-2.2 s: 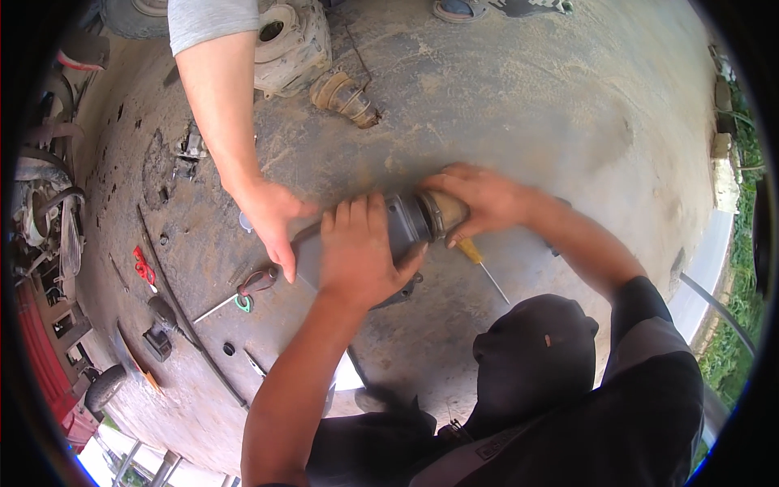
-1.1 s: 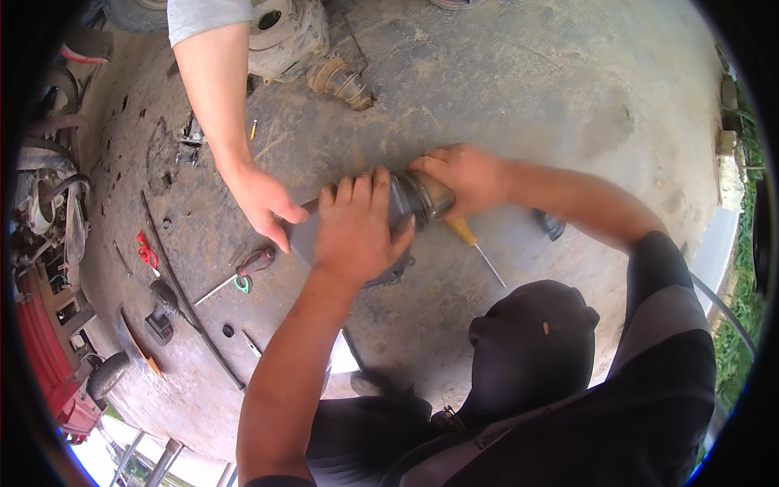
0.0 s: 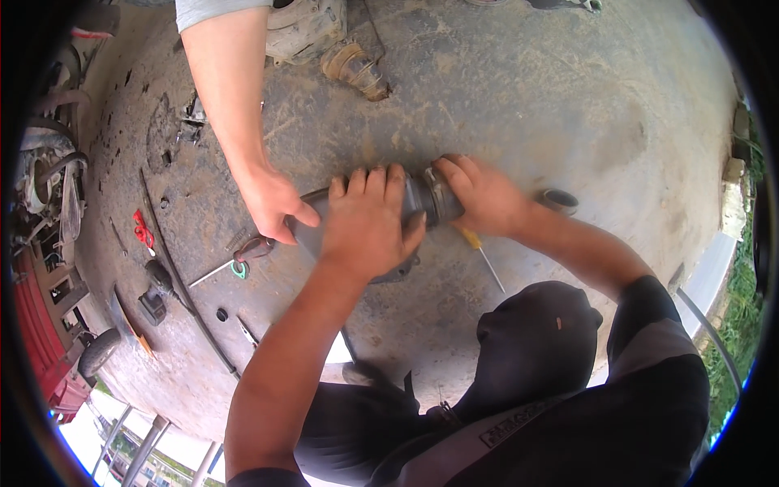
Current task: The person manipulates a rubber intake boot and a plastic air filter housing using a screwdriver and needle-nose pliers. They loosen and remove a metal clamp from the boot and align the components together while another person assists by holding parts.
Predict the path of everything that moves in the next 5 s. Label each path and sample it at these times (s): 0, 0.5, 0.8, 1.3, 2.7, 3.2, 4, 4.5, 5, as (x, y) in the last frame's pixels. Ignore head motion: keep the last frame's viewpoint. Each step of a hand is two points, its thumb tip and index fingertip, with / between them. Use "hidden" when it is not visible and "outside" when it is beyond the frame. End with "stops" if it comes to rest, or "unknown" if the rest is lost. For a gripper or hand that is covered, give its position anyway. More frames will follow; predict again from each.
left hand: (414, 218)/(392, 167) (413, 209)/(389, 163) (417, 208)/(394, 163) (418, 223)/(392, 167) (392, 282)/(410, 206) (400, 271)/(403, 192) (398, 280)/(402, 196) (397, 279)/(407, 197) (399, 275)/(412, 196)
right hand: (449, 216)/(436, 165) (452, 210)/(436, 166) (453, 222)/(448, 180) (453, 204)/(428, 158) (460, 239)/(443, 182) (454, 234)/(447, 176) (454, 222)/(434, 159) (455, 223)/(425, 172) (454, 224)/(438, 170)

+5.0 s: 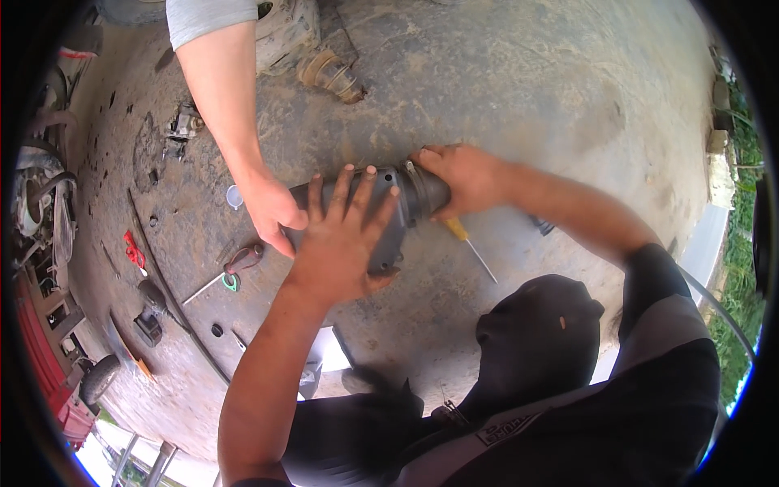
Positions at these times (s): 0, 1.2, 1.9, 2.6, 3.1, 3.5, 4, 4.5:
rubber intake boot with metal clamp: (431, 191) (433, 184) (485, 267) (317, 360) (238, 389) (195, 376) (162, 427) (121, 455)
dark gray plastic air filter housing: (347, 220) (356, 218) hidden hidden (338, 271) stops
yellow-handled screwdriver: (467, 240) (467, 240) (467, 240) (467, 240) (447, 210) (481, 183) hidden (403, 432)
left hand: (387, 272)/(393, 191) (391, 266)/(390, 185) (467, 350)/(407, 171) (337, 372)/(234, 234) (213, 422)/(157, 280) (165, 407)/(127, 280) (97, 441)/(82, 310) unknown
right hand: (437, 217)/(417, 165) (438, 215)/(419, 159) (498, 311)/(423, 189) (363, 322)/(295, 212) (452, 232)/(457, 186) (486, 205)/(471, 158) unknown

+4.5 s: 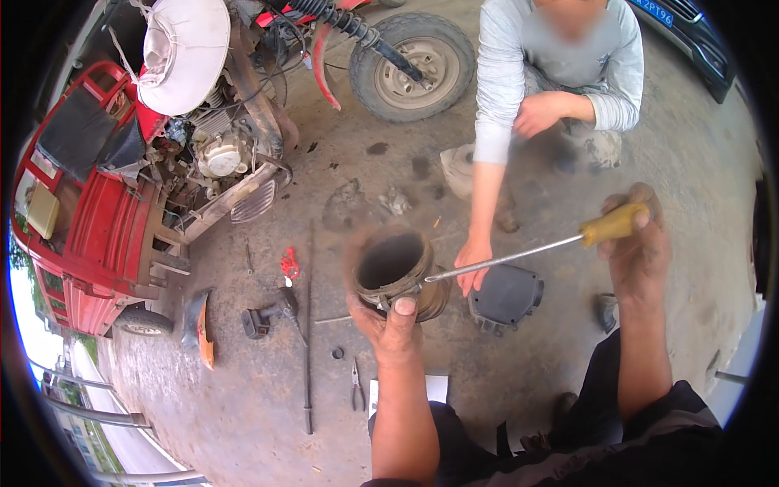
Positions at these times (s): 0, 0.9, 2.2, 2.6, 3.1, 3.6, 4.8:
yellow-handled screwdriver: (567, 240) (549, 245) (547, 246) (556, 250) (562, 240) (568, 242) (561, 238)
left hand: (409, 301)/(362, 231) (392, 298)/(369, 231) (387, 298)/(369, 235) (407, 299)/(376, 237) (425, 297)/(386, 234) (427, 300)/(390, 235) (431, 296)/(387, 233)
right hand: (644, 209)/(631, 191) (621, 209)/(608, 195) (627, 211)/(613, 195) (640, 217)/(621, 193) (632, 219)/(621, 187) (638, 214)/(620, 186) (630, 218)/(621, 193)

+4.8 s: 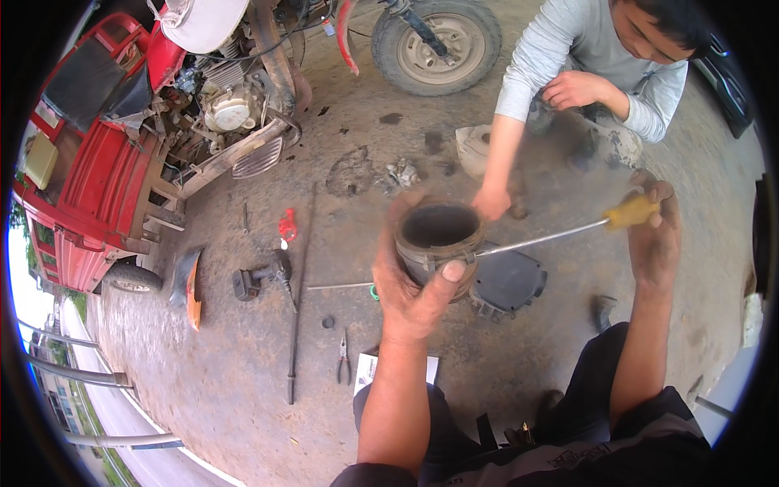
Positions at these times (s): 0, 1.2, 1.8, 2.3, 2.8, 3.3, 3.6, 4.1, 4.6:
rubber intake boot with metal clamp: (438, 247) (619, 268) (616, 280) (558, 296) (552, 287) (556, 286) (555, 287) (561, 290) (559, 294)
yellow-handled screwdriver: (590, 226) hidden (587, 302) stops
left hand: (468, 263)/(418, 193) (622, 277)/(600, 260) (534, 290)/(537, 250) (509, 268)/(502, 241) (513, 279)/(508, 246) (523, 288)/(520, 252) (526, 292)/(521, 254) (526, 306)/(527, 263) (528, 301)/(529, 266)
right hand: (659, 219)/(651, 193) (590, 309)/(609, 258) (612, 307)/(619, 258) (553, 313)/(561, 284) (548, 309)/(553, 270) (550, 306)/(556, 268) (552, 306)/(553, 269) (560, 310)/(553, 271) (559, 313)/(549, 278)

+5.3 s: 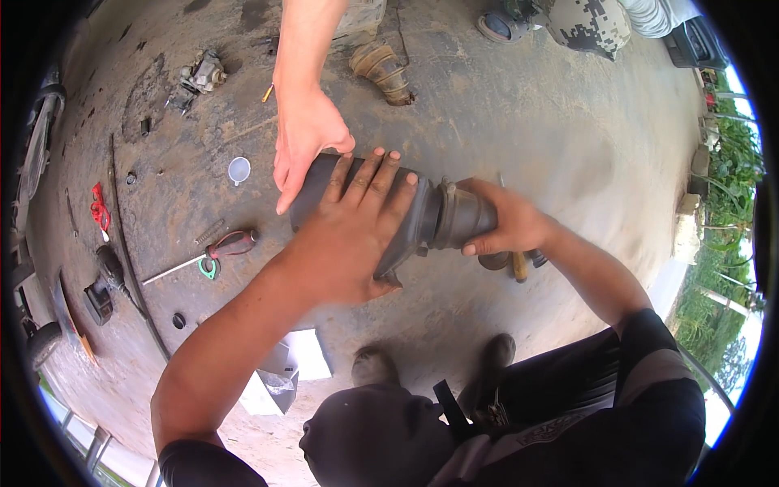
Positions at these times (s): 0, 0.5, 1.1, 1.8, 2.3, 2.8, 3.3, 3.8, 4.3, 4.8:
rubber intake boot with metal clamp: (467, 217) (469, 227) (471, 218) (463, 240) (465, 238) (466, 233) (464, 237) (455, 240) (461, 237) (467, 240)
dark gray plastic air filter housing: (363, 217) (367, 228) (376, 228) (388, 234) (385, 234) (384, 232) stops
left hand: (389, 276)/(406, 179) (400, 285)/(417, 203) (416, 276)/(426, 191) (425, 269)/(435, 199) (425, 269)/(433, 199) (427, 267)/(433, 198) (432, 269)/(438, 201) (427, 265)/(435, 195) (431, 263)/(438, 197) (428, 264)/(444, 198)
right hand: (463, 257)/(453, 194) (466, 259)/(458, 196) (482, 257)/(451, 200) (466, 267)/(451, 222) (465, 265)/(455, 222) (467, 259)/(451, 222) (461, 257)/(451, 236) (457, 268)/(460, 208) (459, 262)/(457, 207) (476, 256)/(453, 257)

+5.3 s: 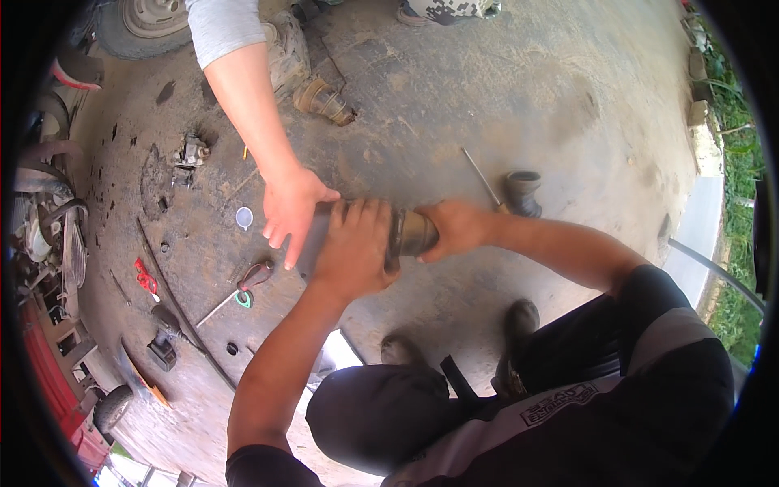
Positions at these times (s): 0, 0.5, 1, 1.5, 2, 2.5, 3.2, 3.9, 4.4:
rubber intake boot with metal clamp: (419, 233) (411, 250) (419, 244) (431, 252) (423, 263) (423, 251) (430, 247) (419, 237) (428, 236)
dark gray plastic air filter housing: (348, 243) (349, 251) (348, 247) (355, 250) (352, 251) (346, 244) (348, 240) (337, 232) (339, 233)
left hand: (393, 264)/(387, 204) (388, 221)/(363, 197) (386, 210)/(374, 210) (369, 250)/(360, 210) (368, 247)/(363, 212) (378, 281)/(384, 225) (347, 293)/(379, 240) (350, 286)/(373, 225) (363, 286)/(377, 226)
right hand: (427, 262)/(422, 226) (414, 279)/(420, 240) (420, 272)/(416, 229) (434, 282)/(420, 239) (430, 287)/(414, 245) (430, 288)/(414, 242) (427, 282)/(422, 228) (419, 267)/(410, 240) (424, 266)/(419, 225)

